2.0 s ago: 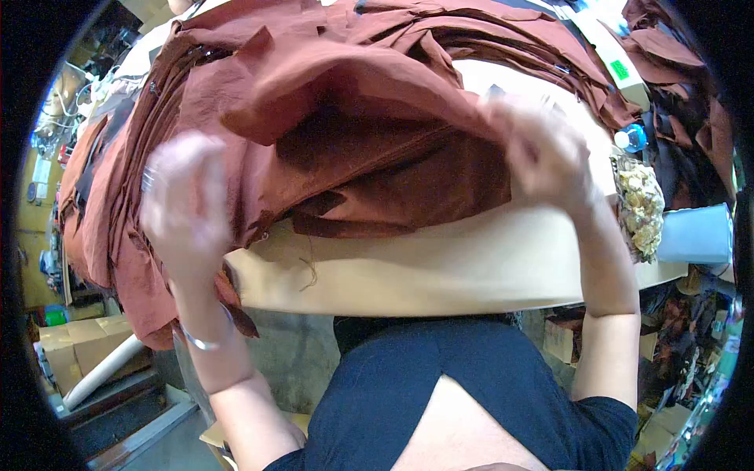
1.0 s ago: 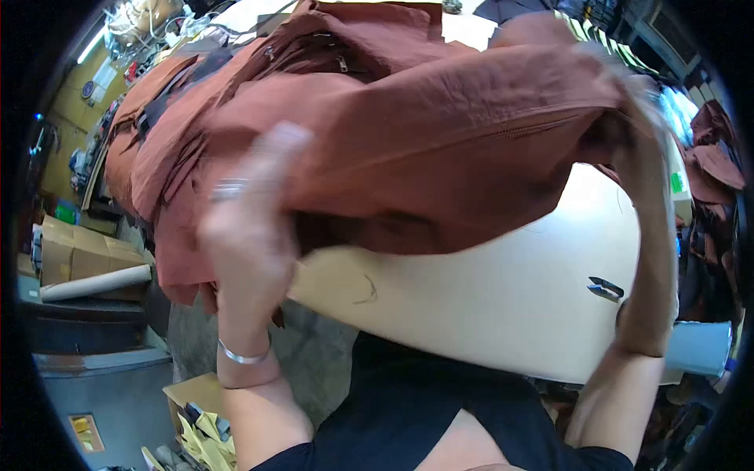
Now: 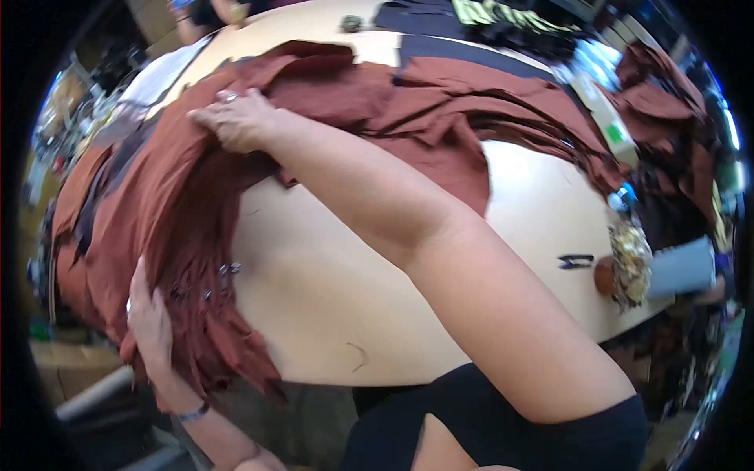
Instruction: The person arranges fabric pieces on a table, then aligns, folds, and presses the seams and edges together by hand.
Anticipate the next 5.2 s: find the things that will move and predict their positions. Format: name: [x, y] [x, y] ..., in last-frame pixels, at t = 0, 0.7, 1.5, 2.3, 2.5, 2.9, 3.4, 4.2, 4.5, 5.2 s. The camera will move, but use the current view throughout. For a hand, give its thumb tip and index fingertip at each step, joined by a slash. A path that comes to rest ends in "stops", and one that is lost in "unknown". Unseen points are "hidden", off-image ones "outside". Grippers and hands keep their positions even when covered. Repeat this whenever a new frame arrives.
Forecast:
rust-brown fabric garment piece: [183, 177] [222, 137] stops
rust-brown garment piece with dark lining: [454, 100] [454, 100] [454, 202] [442, 207] [439, 200] [416, 207] [387, 224] [371, 210] [344, 204] [426, 209]
left hand: [151, 289]/[141, 257] [257, 302]/[255, 260] [446, 202]/[449, 171] [521, 269]/[521, 260] [485, 235]/[494, 221] [392, 222]/[397, 205] [372, 279]/[304, 225] [291, 233]/[288, 205] [526, 161]/[512, 119] [486, 254]/[488, 224]
right hand: [220, 129]/[196, 116] [562, 118]/[556, 101] [569, 255]/[569, 224] [550, 240]/[558, 206] [559, 229]/[577, 200] [542, 234]/[552, 201] [569, 173]/[574, 141] [467, 341]/[452, 319] [543, 278]/[547, 210] [507, 317]/[503, 285]

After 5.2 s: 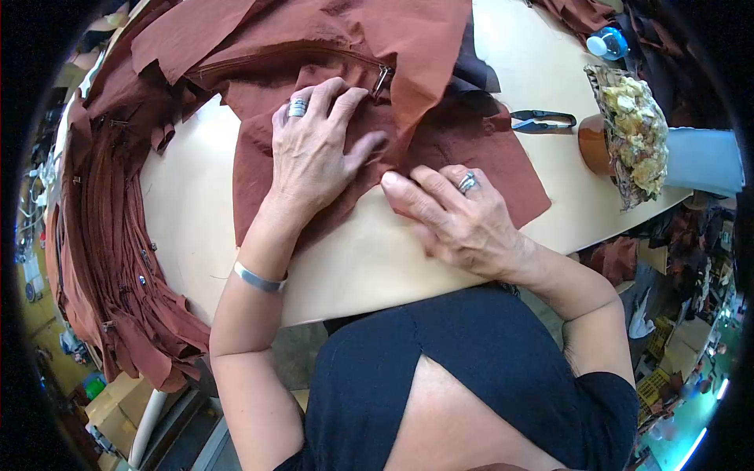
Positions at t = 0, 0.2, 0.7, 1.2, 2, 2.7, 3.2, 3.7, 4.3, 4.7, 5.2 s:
rust-brown garment piece with dark lining: [353, 94] [343, 89] [357, 124] [272, 69] [316, 161] [277, 160] [290, 172] [314, 138] [297, 164] [284, 157] [298, 145]
glue-crusted cardboard lid: [630, 135] [630, 135] [630, 135] [630, 135] [630, 135] [630, 135] [630, 135] [632, 131] [592, 79] [606, 82] [606, 82]
left hand: [373, 134]/[358, 92] [321, 121]/[327, 107] [404, 64]/[406, 45] unknown
right hand: [425, 219]/[392, 177] [476, 189]/[445, 131] [436, 281]/[379, 272] [289, 20]/[184, 21] [420, 176]/[383, 170] [403, 228]/[357, 213] [390, 264]/[347, 230] [634, 138]/[671, 100] [604, 60]/[618, 23] [413, 253]/[376, 221] [419, 255]/[386, 209]

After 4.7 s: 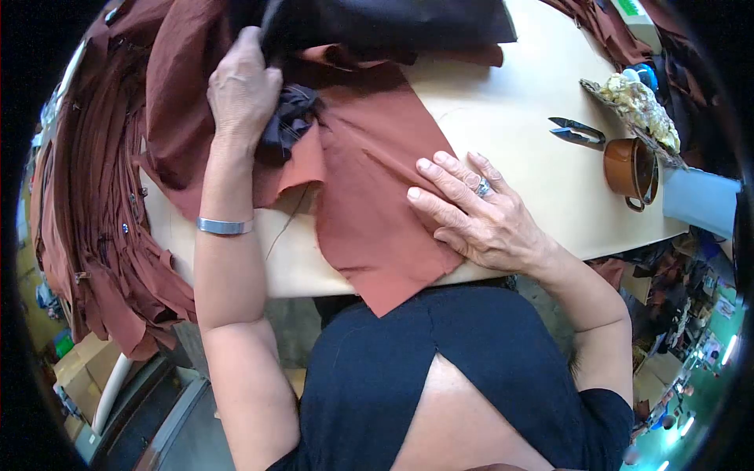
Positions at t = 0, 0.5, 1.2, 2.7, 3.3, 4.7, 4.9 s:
rust-brown garment piece with dark lining: [324, 106] [344, 96] [354, 84] [334, 112] [317, 123] [317, 134] [316, 133]
left hand: [265, 64]/[260, 39] [298, 82]/[295, 64] [312, 85]/[312, 43] [310, 98]/[315, 76] [296, 81]/[297, 57] [268, 84]/[284, 59] [271, 82]/[283, 60]
right hand: [442, 234]/[415, 193] [448, 237]/[429, 182] [705, 215]/[727, 210] [520, 184]/[507, 164] [353, 124]/[322, 114] [375, 160]/[345, 149] [401, 197]/[374, 186]

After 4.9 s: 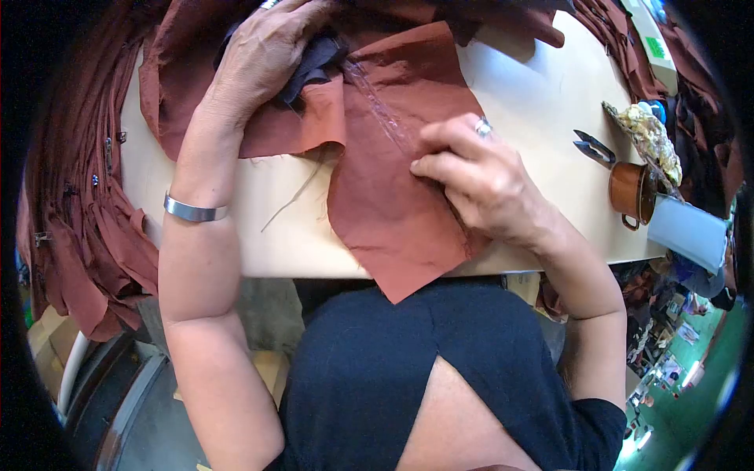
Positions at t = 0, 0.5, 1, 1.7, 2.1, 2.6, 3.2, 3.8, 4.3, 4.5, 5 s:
rust-brown garment piece with dark lining: [359, 88] [362, 93] [366, 100] [369, 105] [354, 71] [364, 61] [368, 95] [350, 95] [342, 99] [345, 103] [361, 103]
left hand: [314, 23]/[335, 2] [321, 14]/outside [327, 15]/outside [326, 17]/outside [320, 3]/outside [255, 60]/[286, 16] [314, 61]/[294, 27] [291, 90]/[298, 37] [273, 71]/[298, 21] [261, 60]/[272, 8] [340, 107]/[335, 63]
right hand: [441, 177]/[416, 159] [457, 175]/[430, 154] [459, 183]/[429, 168] [472, 258]/[450, 231] [645, 238]/[655, 214] [621, 219]/[639, 200] [525, 233]/[512, 211] [402, 73]/[368, 36] [391, 86]/[363, 45] [383, 94]/[361, 46] [384, 94]/[359, 43]

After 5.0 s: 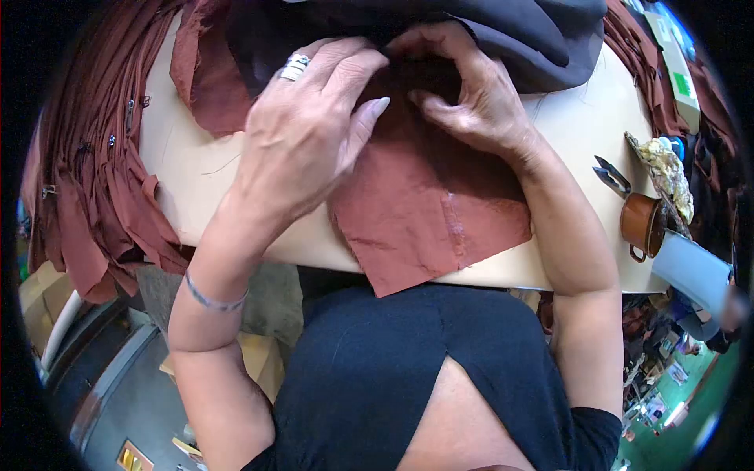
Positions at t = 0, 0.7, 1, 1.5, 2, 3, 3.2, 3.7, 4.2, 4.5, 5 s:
rust-brown garment piece with dark lining: [395, 100] [381, 97] [376, 101] [370, 100] [369, 107] [393, 125] [397, 111] [400, 99] [404, 104] [384, 94] [390, 127]
left hand: [375, 101]/[376, 57] [339, 108]/[333, 20] [347, 103]/[336, 19] [346, 79]/[330, 55] [351, 76]/[341, 39] [339, 77]/[330, 57] [332, 70]/[320, 51] [319, 70]/[312, 53] [344, 74]/[331, 52] stops
right hand: [417, 95]/[400, 41] [415, 88]/[379, 58] [412, 81]/[373, 62] [447, 135]/[400, 125] [458, 190]/[424, 178] [472, 279]/[451, 271] [629, 255]/[637, 233] [625, 254]/[644, 235] [603, 245]/[607, 228] [445, 134]/[408, 123] [470, 282]/[458, 266]

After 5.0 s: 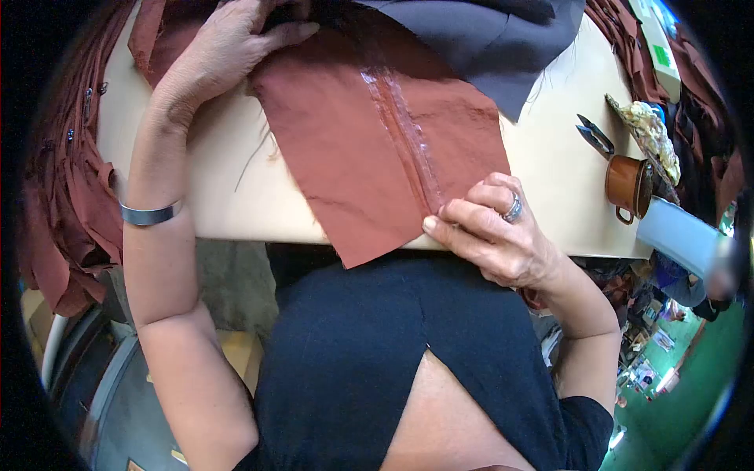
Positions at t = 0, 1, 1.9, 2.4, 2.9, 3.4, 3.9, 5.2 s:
rust-brown garment piece with dark lining: [359, 77] [349, 52] [343, 63] [365, 41] outside outside [326, 7] [432, 31]
left hand: [304, 31]/[299, 7] [305, 34]/[295, 12] [307, 34]/[305, 7] [308, 32]/[290, 18] outside unknown
right hand: [458, 245]/[444, 227] [397, 41]/[351, 25] [422, 138]/[399, 103] [461, 248]/[446, 224] [555, 137]/[568, 110] [645, 170]/[691, 175] [514, 29]/outside [551, 147]/[580, 77]

